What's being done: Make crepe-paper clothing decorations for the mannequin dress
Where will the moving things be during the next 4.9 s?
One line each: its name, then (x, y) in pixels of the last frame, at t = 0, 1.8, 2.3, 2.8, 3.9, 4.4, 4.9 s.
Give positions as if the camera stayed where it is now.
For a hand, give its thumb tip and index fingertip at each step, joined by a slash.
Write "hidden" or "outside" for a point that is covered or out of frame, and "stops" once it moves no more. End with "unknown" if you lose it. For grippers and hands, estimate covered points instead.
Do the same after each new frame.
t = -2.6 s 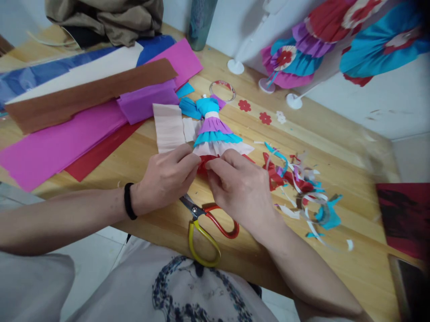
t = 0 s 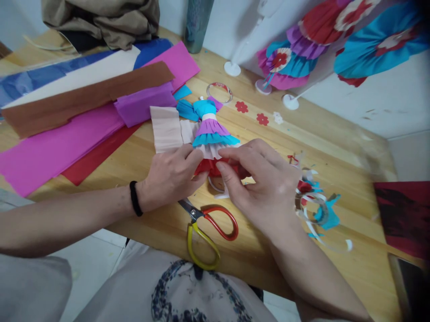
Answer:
mannequin in tiered crepe-paper dress: (213, 136) (215, 138) (223, 136) (250, 127) hidden hidden hidden
left hand: (202, 165)/(196, 165) (200, 174)/(195, 172) (197, 170)/(189, 172) (206, 203)/(203, 215) (241, 138)/(218, 147) (245, 126)/(228, 138) (238, 129)/(218, 134)
right hand: (224, 161)/(215, 157) (212, 171)/(206, 173) (233, 166)/(230, 171) (223, 180)/(240, 195) (224, 147)/(235, 165) (227, 145)/(235, 162) (227, 146)/(231, 161)

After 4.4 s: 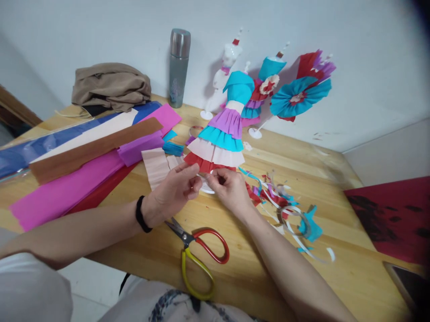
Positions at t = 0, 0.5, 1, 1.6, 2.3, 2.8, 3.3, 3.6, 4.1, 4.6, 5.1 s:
mannequin in tiered crepe-paper dress: (226, 126) (226, 129) (223, 132) (219, 135) (225, 139) (224, 147) (230, 151) (231, 148) (237, 154) (241, 156) (182, 79)
left hand: (206, 164)/(201, 171) (205, 165)/(195, 168) (200, 167)/(194, 165) (196, 164)/(193, 168) (201, 169)/(196, 170) (183, 170)/(174, 177) (198, 114)/(190, 127) (240, 156)/(239, 140) (250, 161)/(232, 163) (258, 160)/(239, 161) (194, 73)/(198, 54)
right hand: (206, 174)/(215, 187) (207, 175)/(213, 187) (207, 175)/(211, 185) (206, 175)/(210, 185) (207, 174)/(209, 183) (204, 175)/(204, 178) (218, 196)/(220, 198) (244, 187)/(249, 197) (258, 172)/(257, 182) (255, 172)/(260, 184) (268, 173)/(256, 174)

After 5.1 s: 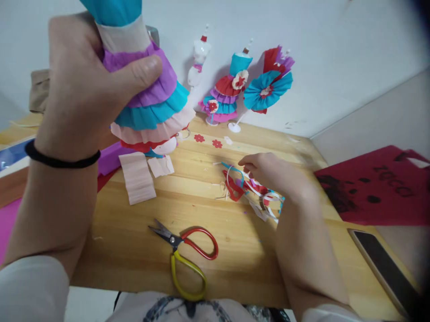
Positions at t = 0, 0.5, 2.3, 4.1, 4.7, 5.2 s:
mannequin in tiered crepe-paper dress: (141, 80) (171, 104) (193, 105) (206, 120) stops
thin roll of tape: (181, 135) hidden hidden (179, 192) stops
small purple crepe-paper piece: (173, 142) (173, 142) (173, 142) hidden (176, 165) (176, 165)
left hand: (154, 73)/(157, 53) (188, 96)/(183, 93) (206, 103)/(204, 95) unknown
right hand: (247, 166)/(236, 168) (201, 178)/(186, 173) unknown

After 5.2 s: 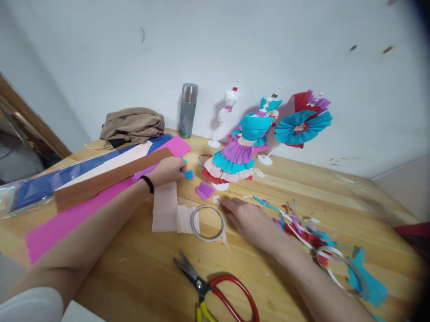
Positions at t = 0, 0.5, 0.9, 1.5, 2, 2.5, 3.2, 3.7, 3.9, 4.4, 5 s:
long pale pink crepe-paper strip: (165, 207) (165, 207) (165, 207) (178, 201) (228, 194) (256, 198) (263, 185) (297, 209) (293, 260) (298, 259) (314, 290)
right hand: (231, 211)/(220, 206) (227, 212)/(220, 206) (229, 212)/(223, 211) (228, 217)/(219, 206) (228, 179)/(226, 174) (248, 177)/(246, 182) (277, 158)/(278, 163) (313, 200)/(307, 205) (318, 257)/(298, 248) (362, 262)/(324, 252) outside/(346, 303)

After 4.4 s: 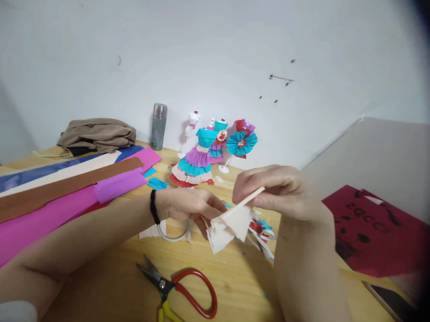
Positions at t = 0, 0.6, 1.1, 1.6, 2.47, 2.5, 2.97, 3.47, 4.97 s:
long pale pink crepe-paper strip: (230, 224) (240, 244) (238, 237) (233, 224) (209, 211) (209, 211) (210, 206) (216, 201) (209, 189)
left hand: (235, 227)/(230, 228) (246, 226)/(240, 236) (245, 205)/(253, 257) (248, 210)/(234, 221) (219, 198)/(216, 192) (218, 196)/(214, 190) (218, 192)/(211, 194) (226, 204)/(223, 198) (214, 195)/(212, 196)
right hand: (249, 202)/(238, 208) (263, 229)/(245, 232) (265, 222)/(247, 225) (251, 219)/(239, 222) (221, 187)/(226, 185) (218, 188)/(225, 187) (218, 176)/(227, 178) unknown

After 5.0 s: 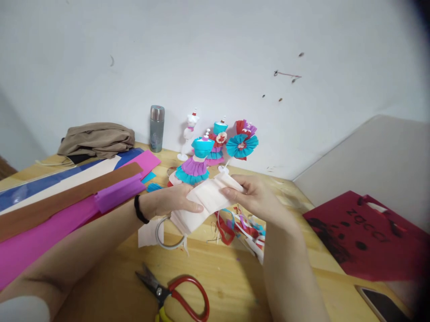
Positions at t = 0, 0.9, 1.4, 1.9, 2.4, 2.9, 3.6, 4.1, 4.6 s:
long pale pink crepe-paper strip: (205, 201) (207, 195) (202, 194) (191, 205) (192, 203) (192, 203) (191, 204) stops
left hand: (207, 213)/(207, 211) (195, 215)/(198, 210) (190, 217)/(187, 213) (209, 197)/(209, 202) (209, 197)/(206, 197) (208, 201)/(206, 197) (206, 193)/(201, 197) (201, 194)/(202, 195) (208, 193)/(203, 198)
right hand: (220, 190)/(220, 194) (229, 177)/(229, 178) (232, 176)/(233, 164) (209, 192)/(208, 181) (207, 186)/(204, 173) (207, 181)/(207, 168) (207, 182)/(207, 185) (209, 180)/(204, 179) (206, 184)/(203, 180)

